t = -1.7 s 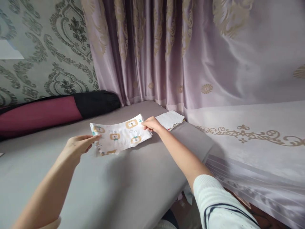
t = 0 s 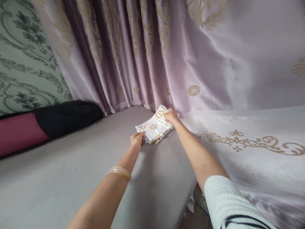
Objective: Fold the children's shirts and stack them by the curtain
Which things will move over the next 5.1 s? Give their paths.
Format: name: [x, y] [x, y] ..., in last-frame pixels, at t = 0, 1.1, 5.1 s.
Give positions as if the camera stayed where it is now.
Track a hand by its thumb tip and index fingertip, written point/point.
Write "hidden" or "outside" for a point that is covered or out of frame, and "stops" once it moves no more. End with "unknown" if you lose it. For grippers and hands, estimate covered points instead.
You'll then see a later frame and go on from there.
folded lion-print shirt: [154, 126] [154, 127] [82, 165]
left hand: [146, 131]/[144, 133] [148, 138]/[146, 136] unknown
right hand: [165, 116]/[165, 115] [166, 120]/[169, 119] [86, 199]/[89, 187]

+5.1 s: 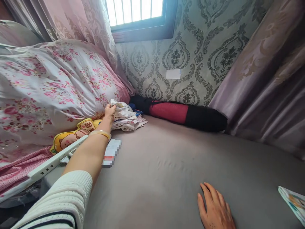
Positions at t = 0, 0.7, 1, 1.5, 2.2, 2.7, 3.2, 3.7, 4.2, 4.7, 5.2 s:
white baby shirt with blue trim: [119, 107] [154, 121] [167, 130] [191, 149] [200, 161] [205, 168] [210, 167] [222, 169] [224, 172] [233, 180] [218, 173]
left hand: [119, 105]/[116, 104] [145, 108]/[143, 107] [161, 117]/[160, 114] [190, 132]/[188, 132] [199, 148]/[197, 144] [208, 151]/[205, 153] [206, 146]/[203, 144] [217, 180]/[213, 183] [208, 164]/[205, 158] [201, 160]/[203, 153] [193, 143]/[198, 142]
right hand: [201, 195]/[200, 186] [201, 196]/[199, 186] [202, 197]/[198, 186] [205, 159]/[207, 153] [222, 152]/[216, 151] [219, 154]/[216, 159] [226, 152]/[221, 155] [249, 154]/[244, 157] [244, 156]/[236, 158] [281, 160]/[268, 161] [263, 157]/[258, 160]

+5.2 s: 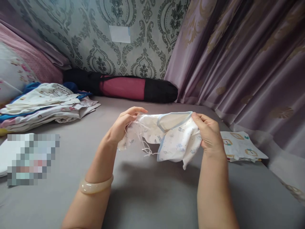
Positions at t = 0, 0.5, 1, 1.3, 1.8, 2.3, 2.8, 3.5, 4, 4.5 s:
white baby shirt with blue trim: [162, 136] [161, 141] [162, 145] [159, 146] [151, 155] [152, 128] [152, 127] [155, 118] [160, 130] [156, 130]
left hand: [139, 116]/[146, 114] [149, 126]/[150, 121] [147, 125]/[148, 125] [139, 123]/[138, 124] [129, 119]/[130, 116] [119, 84]/[120, 87] [134, 86]/[133, 90] [134, 94]/[130, 95] [145, 101]/[138, 103] [140, 101]/[141, 101]
right hand: [192, 113]/[190, 116] [178, 120]/[177, 124] [174, 123]/[173, 127] [174, 130]/[173, 133] [201, 130]/[189, 123] [203, 99]/[195, 100] [189, 95]/[184, 99] [185, 103]/[182, 107] [190, 107]/[185, 107] [186, 108]/[178, 107]

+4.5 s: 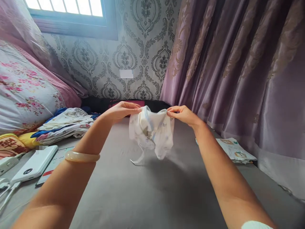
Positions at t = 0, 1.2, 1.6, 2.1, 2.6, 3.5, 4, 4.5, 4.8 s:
white baby shirt with blue trim: [152, 130] [152, 125] [152, 126] [149, 130] [140, 154] [147, 169] [147, 161] [147, 154] [147, 151]
right hand: [168, 115]/[165, 116] [169, 106]/[168, 107] [169, 105]/[168, 108] [168, 111]/[167, 112] [173, 125]/[171, 124] [159, 139]/[160, 140] [158, 136]/[160, 138] [156, 132]/[158, 134] [156, 131]/[157, 132]

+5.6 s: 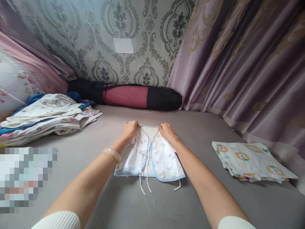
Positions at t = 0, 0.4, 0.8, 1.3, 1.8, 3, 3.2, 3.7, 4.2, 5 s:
left hand: [139, 126]/[138, 127] [133, 128]/[127, 134] [123, 138]/[117, 143] [113, 139]/[109, 139] [106, 141]/[102, 139] [110, 135]/[108, 130] [128, 144]/[129, 142] [115, 181]/[114, 167] [113, 171]/[115, 166] [138, 169]/[141, 167]
right hand: [159, 128]/[159, 128] [169, 128]/[171, 137] [173, 141]/[174, 143] [180, 135]/[182, 138] [191, 143]/[190, 137] [194, 140]/[193, 134] [180, 143]/[176, 138] [185, 183]/[180, 165] [179, 174]/[177, 163] [171, 169]/[166, 168]

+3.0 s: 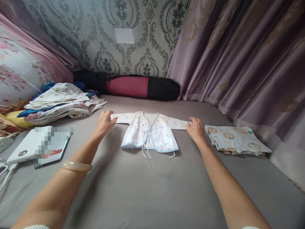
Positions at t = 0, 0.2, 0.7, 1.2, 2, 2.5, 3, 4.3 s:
left hand: [117, 118]/[115, 114] [132, 124]/[133, 123] [124, 149]/[121, 142] [121, 144]/[123, 141] [141, 141]/[143, 141] [147, 140]/[146, 139] [142, 140]/[143, 143] [145, 130]/[146, 135]
right hand: [189, 123]/[189, 118] [176, 124]/[173, 121] [179, 154]/[176, 142] [175, 148]/[173, 141] [167, 142]/[164, 142] [152, 142]/[153, 141] [155, 141]/[154, 142] [144, 136]/[142, 132]

